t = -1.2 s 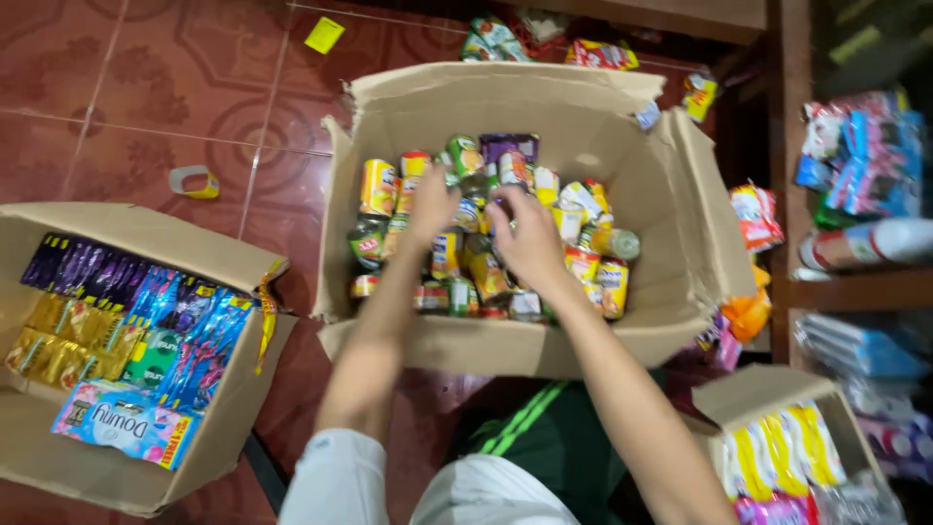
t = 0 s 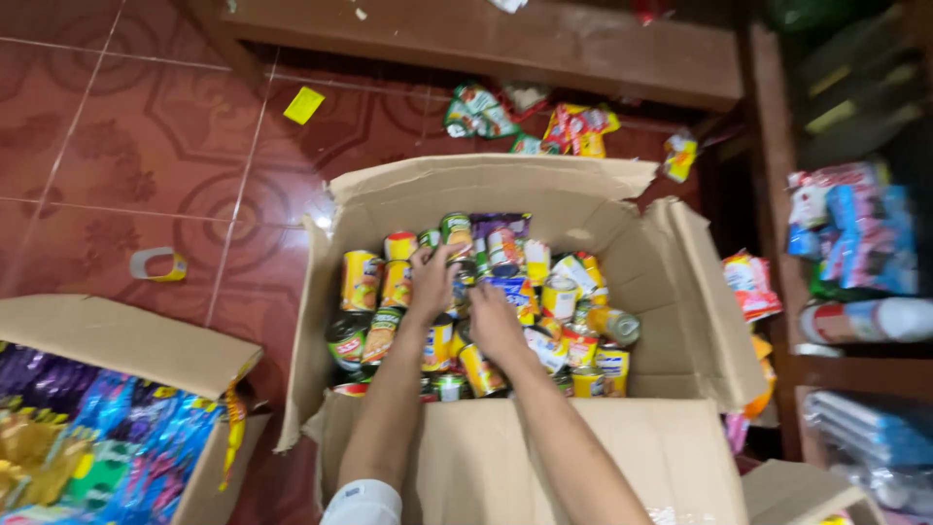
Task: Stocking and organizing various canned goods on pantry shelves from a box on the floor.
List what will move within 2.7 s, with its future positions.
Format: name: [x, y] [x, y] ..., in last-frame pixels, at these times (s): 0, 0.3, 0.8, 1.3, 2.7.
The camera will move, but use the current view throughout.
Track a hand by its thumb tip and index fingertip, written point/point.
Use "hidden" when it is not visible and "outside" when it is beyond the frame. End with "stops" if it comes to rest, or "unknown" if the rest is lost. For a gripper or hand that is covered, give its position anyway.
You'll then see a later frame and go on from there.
green and orange food can: [456, 235] [462, 236] [492, 243] [526, 250] hidden
left hand: [461, 270]/[460, 246] [449, 253]/[452, 242] [495, 277]/[517, 241] [519, 237]/[522, 251] unknown
right hand: [476, 308]/[473, 289] [481, 301]/[481, 286] [487, 300]/[491, 286] [536, 263]/[525, 262] unknown

